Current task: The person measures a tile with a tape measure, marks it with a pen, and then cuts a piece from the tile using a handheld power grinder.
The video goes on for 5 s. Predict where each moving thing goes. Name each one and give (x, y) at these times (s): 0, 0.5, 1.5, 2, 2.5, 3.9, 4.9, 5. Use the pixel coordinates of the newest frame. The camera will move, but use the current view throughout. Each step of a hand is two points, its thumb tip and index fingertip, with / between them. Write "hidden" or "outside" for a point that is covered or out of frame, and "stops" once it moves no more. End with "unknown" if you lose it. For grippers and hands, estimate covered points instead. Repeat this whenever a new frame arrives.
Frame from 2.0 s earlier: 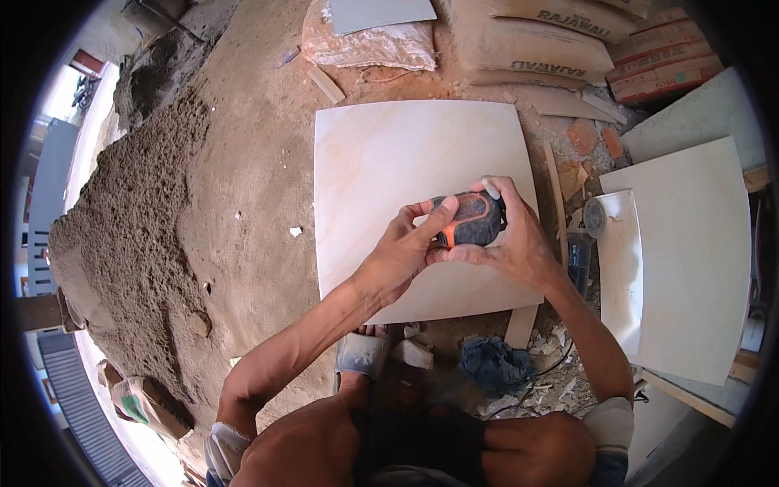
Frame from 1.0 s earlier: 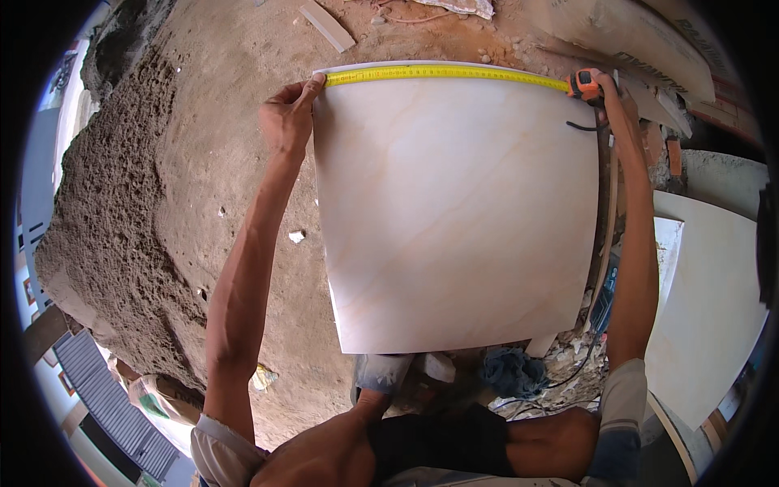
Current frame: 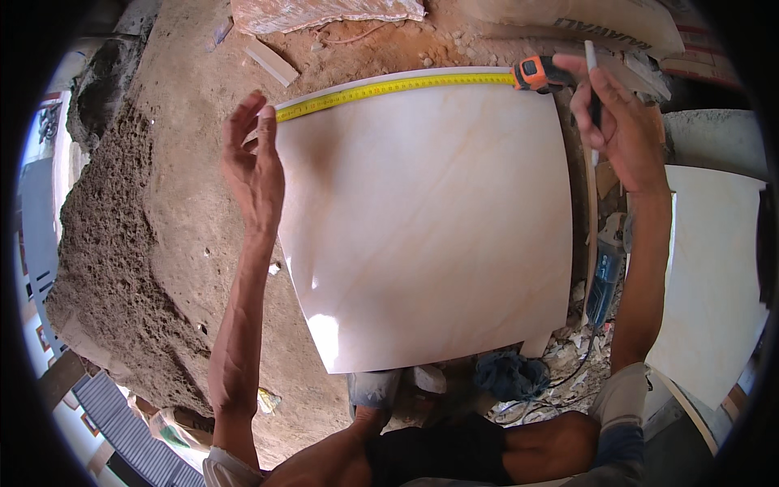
black marker pen with white cap: (594, 103) (458, 205) (490, 189) (581, 132) (556, 141) (531, 102) stops
left hand: (269, 112)/(261, 99) (437, 181)/(452, 170) (388, 165)/(413, 173) (485, 135)/(475, 120) (474, 123)/(463, 88) stops
right hand: (598, 75)/(566, 73) (460, 194)/(440, 224) (512, 214)/(510, 179) (602, 99)/(598, 73) (534, 117)/(522, 104) (499, 83)/(501, 96) (496, 86)/(500, 96) (495, 88)/(498, 97)

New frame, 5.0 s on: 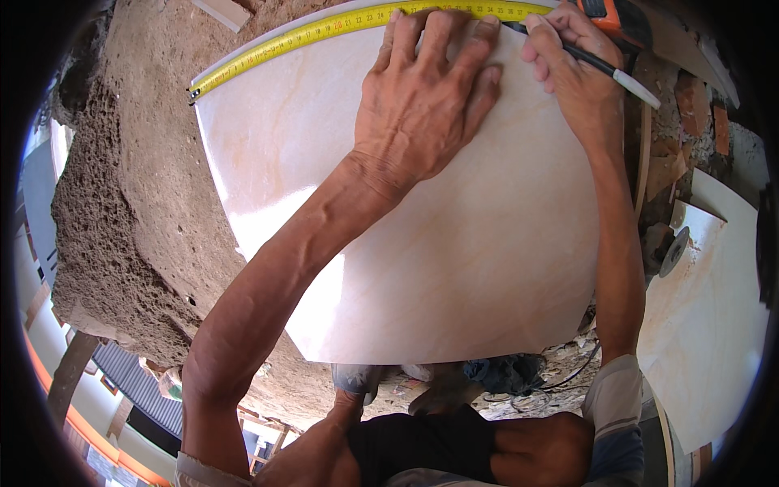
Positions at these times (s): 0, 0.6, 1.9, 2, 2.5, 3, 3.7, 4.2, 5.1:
orange and black tape measure: (611, 17) (598, 18) (571, 330) (568, 329) (567, 338) stops
black marker pen with white cap: (587, 60) (669, 79) hidden hidden (590, 349) (542, 394) (539, 364) (540, 357) (539, 355)
left hand: (493, 75)/(489, 20) (492, 72)/(492, 29) (481, 357)/(491, 335) (479, 355)/(488, 332) (465, 352)/(482, 332) (465, 346)/(487, 331) (472, 345)/(492, 328) (461, 342)/(491, 327) (459, 342)/(491, 328)
right hand: (535, 27)/(539, 41) (624, 9)/outside (575, 322)/(592, 312) (573, 322)/(589, 309) (570, 335)/(584, 321) (527, 375)/(534, 357) (517, 341)/(523, 339) (513, 335)/(523, 336) (512, 333)/(523, 336)

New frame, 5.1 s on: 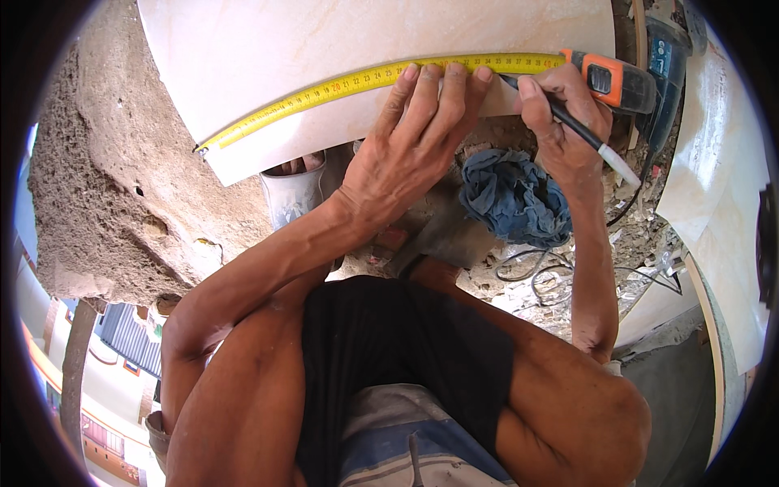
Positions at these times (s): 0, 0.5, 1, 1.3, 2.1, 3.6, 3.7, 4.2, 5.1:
orange and black tape measure: (607, 80) (608, 81) (602, 86) (587, 102) (654, 243) (629, 237) stops
black marker pen with white cap: (573, 124) (583, 135) (641, 138) (606, 141) hidden (668, 272) (683, 288) (681, 396) (512, 260)
long narrow cream tile offcut: (702, 146) (702, 146) (702, 146) (702, 146) (702, 146) (706, 142) (717, 149) hidden (202, 46)
left hand: (442, 129)/(481, 75) (439, 128)/(480, 76) (434, 126)/(474, 79) (362, 91)/(371, 52) (320, 71)/outside (419, 112)/(437, 81) (428, 124)/(445, 90) (484, 66)/(495, 33) unknown
right hand: (517, 82)/(538, 93) (532, 96)/(542, 103) (592, 96)/(619, 71) (572, 119)/(609, 92) (651, 232)/(662, 240) (693, 257)/(689, 248) (709, 274)/(704, 263) (715, 390)/(716, 377) (466, 226)/(463, 201)

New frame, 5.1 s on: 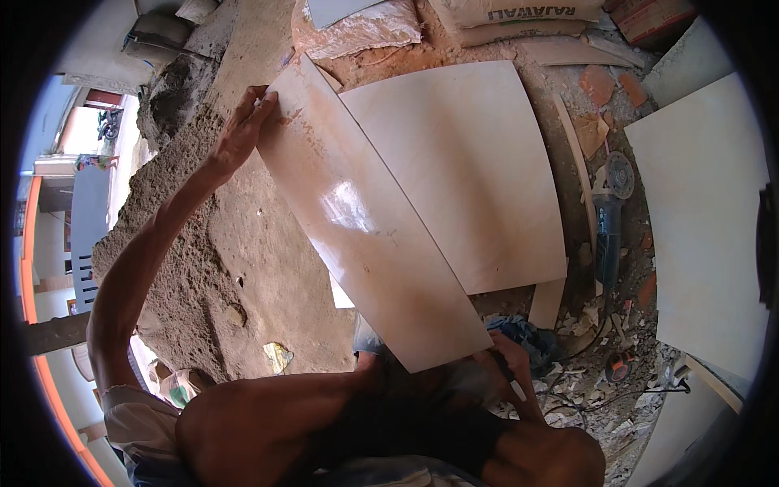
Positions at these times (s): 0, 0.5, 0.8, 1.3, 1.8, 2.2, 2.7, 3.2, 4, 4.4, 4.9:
black marker pen with white cap: (508, 374) (490, 368) (500, 343) (518, 323) (518, 313) (517, 318) (517, 324) (520, 325) (524, 317) stops
long narrow cream tile offcut: (363, 225) (408, 216) (423, 210) (442, 219) (442, 212) (438, 201) (440, 177) (440, 175) (438, 172) (441, 217) (440, 177)
left hand: (273, 93)/(277, 93) (364, 90)/(371, 82) (372, 84)/(377, 76) (385, 85)/(387, 76) (389, 86)/(390, 77) (394, 81)/(395, 72) (406, 80)/(405, 72) (403, 84)/(404, 75) (386, 83)/(389, 74) unknown
right hand: (479, 354)/(477, 339) (468, 349)/(478, 334) (481, 332)/(490, 323) (495, 320)/(506, 309) (496, 313)/(505, 300) (498, 318)/(503, 307) (500, 325)/(503, 313) (499, 328)/(504, 317) (502, 327)/(503, 312) (502, 323)/(500, 305) (502, 323)/(500, 306)

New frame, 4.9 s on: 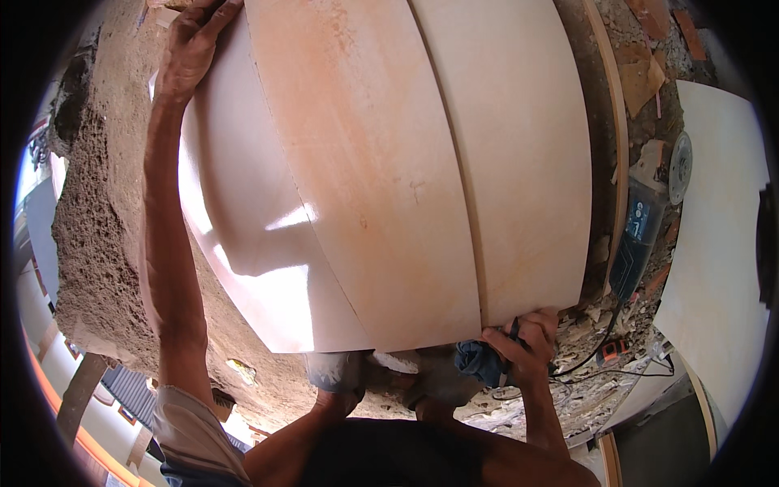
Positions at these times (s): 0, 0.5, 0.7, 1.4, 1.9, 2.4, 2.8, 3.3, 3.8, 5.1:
black marker pen with white cap: (511, 345) (509, 349) (510, 346) (513, 346) (516, 351) (533, 2) (520, 8) (504, 17) (488, 26) (550, 374)
long narrow cream tile offcut: (371, 164) (369, 151) (373, 152) (392, 202) (376, 174) (370, 162) (371, 153) (370, 161) (376, 180) (403, 238)
right hand: (484, 341)/(483, 334) (482, 344)/(483, 338) (482, 342)/(483, 340) (481, 340)/(485, 329) (478, 344)/(487, 324) outside outside outside (440, 22)/(442, 14) (525, 361)/(531, 346)

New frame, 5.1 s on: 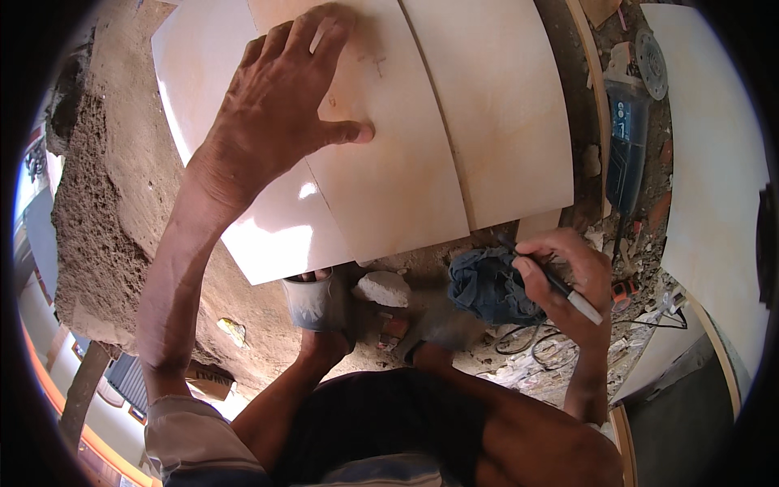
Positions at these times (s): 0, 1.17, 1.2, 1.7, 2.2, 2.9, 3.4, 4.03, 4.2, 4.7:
black marker pen with white cap: (554, 280) hidden hidden (569, 225) (556, 281) (658, 313) (616, 244) hidden hidden hidden
long narrow cream tile offcut: (365, 103) outside outside (335, 56) hidden hidden hidden hidden hidden hidden
left hand: (347, 125)/(345, 15) (372, 148)/(354, 20) (371, 147)/(354, 20) (356, 127)/(345, 17) (572, 261)/(575, 251) (618, 192)/(614, 196) (604, 192)/(592, 186) (729, 264)/(721, 137) unknown
right hand: (522, 266)/(526, 245) outside outside (561, 227)/(561, 195) (537, 295)/(519, 306) (664, 344)/(673, 317) (621, 283)/(638, 273) unknown

